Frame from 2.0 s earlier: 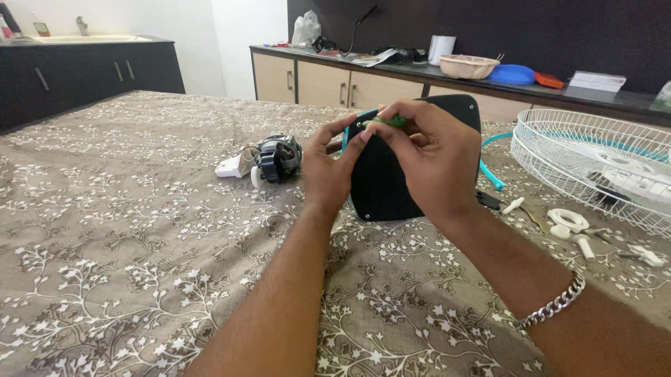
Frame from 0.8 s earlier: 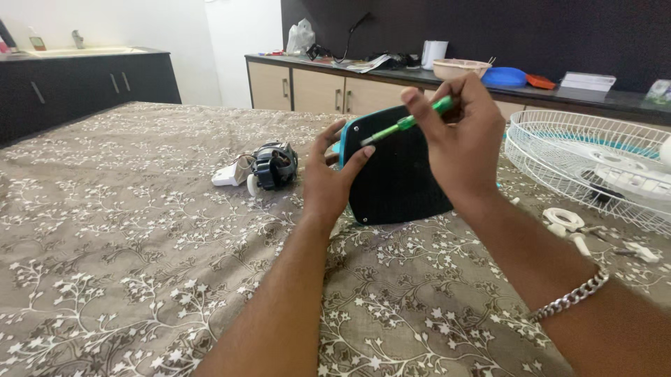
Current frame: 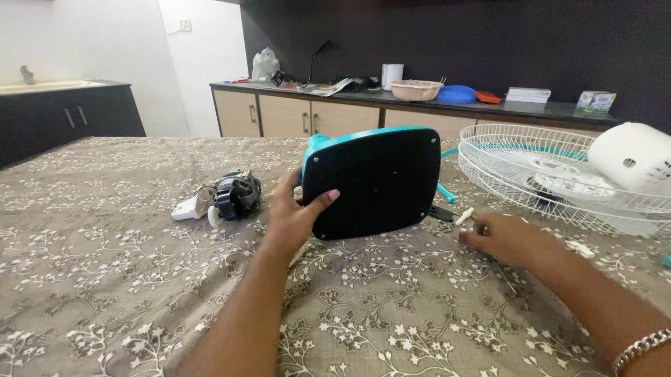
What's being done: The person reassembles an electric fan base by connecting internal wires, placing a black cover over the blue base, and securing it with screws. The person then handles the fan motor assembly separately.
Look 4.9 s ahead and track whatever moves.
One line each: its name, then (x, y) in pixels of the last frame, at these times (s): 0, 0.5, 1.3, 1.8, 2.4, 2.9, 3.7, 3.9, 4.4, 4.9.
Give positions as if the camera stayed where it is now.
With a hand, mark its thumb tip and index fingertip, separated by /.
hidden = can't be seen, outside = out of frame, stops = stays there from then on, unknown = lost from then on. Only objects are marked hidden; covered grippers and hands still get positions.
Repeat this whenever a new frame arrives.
turquoise fan base with black bottom cover: (371, 182) (373, 200) (349, 234) (325, 205) (58, 269) stops
fan motor assembly: (234, 196) (234, 196) (234, 196) (234, 196) (234, 196) (234, 196) (240, 191) (245, 188) (348, 193) (386, 217)
left hand: (335, 195)/(311, 168) (327, 213)/(327, 180) (323, 177)/(303, 169) (319, 161)/(274, 139) (55, 210)/(54, 190) (110, 170)/(47, 169) (260, 194)/(224, 177) (266, 197)/(233, 173) (360, 210)/(336, 172) (391, 239)/(384, 193)
right hand: (457, 237)/(479, 239) (438, 237)/(441, 186) (406, 292)/(386, 248) (410, 265)/(406, 242) (402, 270)/(402, 261) (402, 270)/(402, 264) (404, 275)/(405, 271) (403, 272)/(403, 269) (405, 274)/(404, 269) (407, 277)/(407, 273)

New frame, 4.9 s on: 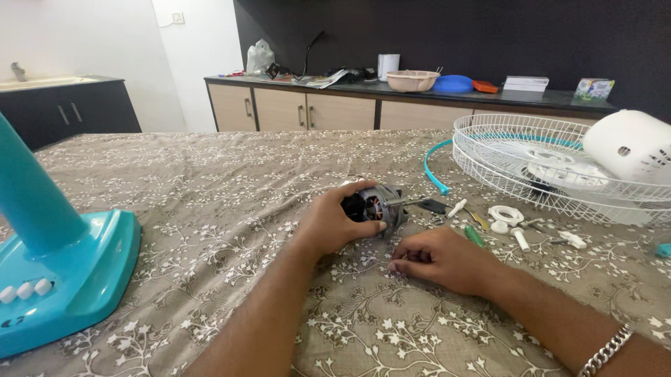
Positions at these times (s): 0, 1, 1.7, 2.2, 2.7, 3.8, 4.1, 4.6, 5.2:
left hand: (379, 231)/(373, 185) (314, 183)/(300, 173) (305, 181)/(297, 175) (307, 182)/(299, 177) (307, 183)/(302, 178) (309, 185)/(304, 181) (309, 184)/(304, 179) (309, 185)/(304, 180) (332, 189)/(326, 178)
right hand: (395, 268)/(396, 264) (462, 204)/(459, 195) (478, 204)/(470, 199) (470, 219)/(466, 214) (469, 220)/(466, 216) (457, 205)/(459, 200) (449, 204)/(452, 203) (446, 206)/(448, 206) (440, 197)/(442, 186)

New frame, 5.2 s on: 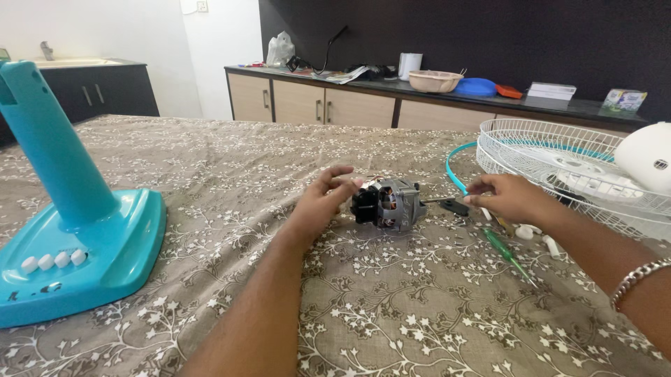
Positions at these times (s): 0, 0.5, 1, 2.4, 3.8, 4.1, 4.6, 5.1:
small black gearbox cover: (454, 207) (452, 199) (430, 178) (401, 253) stops
white plastic gear shaft: (485, 213) hidden hidden hidden (431, 207) (406, 199) stops
small white plastic gear: (524, 232) (524, 232) (524, 232) (524, 232) (378, 179) (370, 170) (382, 190) (386, 197)
left hand: (360, 186)/(353, 174) (377, 228)/(363, 190) (377, 224)/(359, 192) (369, 203)/(351, 177) (390, 193)/(379, 171) (375, 181)/(371, 164) (386, 201)/(387, 179) (389, 209)/(390, 189)
right hand: (466, 202)/(468, 191) (452, 206)/(457, 192) (434, 182)/(427, 181) (505, 177)/(513, 189) (426, 191)/(423, 203) (405, 203)/(395, 194) (411, 202)/(401, 193) (417, 199)/(411, 202)

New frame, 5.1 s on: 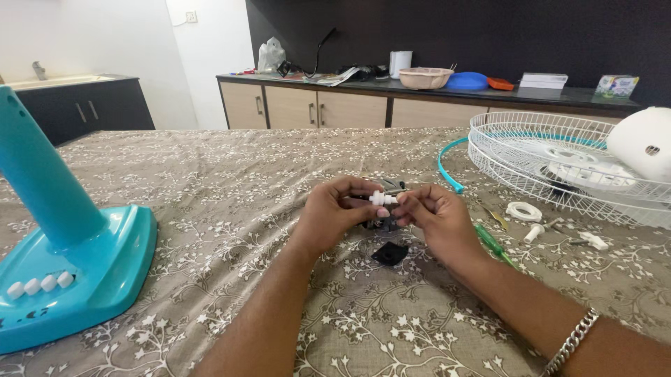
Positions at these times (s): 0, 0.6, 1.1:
white plastic gear shaft: (390, 199) (381, 202) (420, 187)
small white plastic gear: (377, 198) (354, 172) (386, 183)
left hand: (377, 211)/(377, 190) (357, 179)/(353, 158) (388, 196)/(384, 176)
right hand: (405, 199)/(399, 202) (391, 216)/(385, 198) (421, 189)/(421, 186)

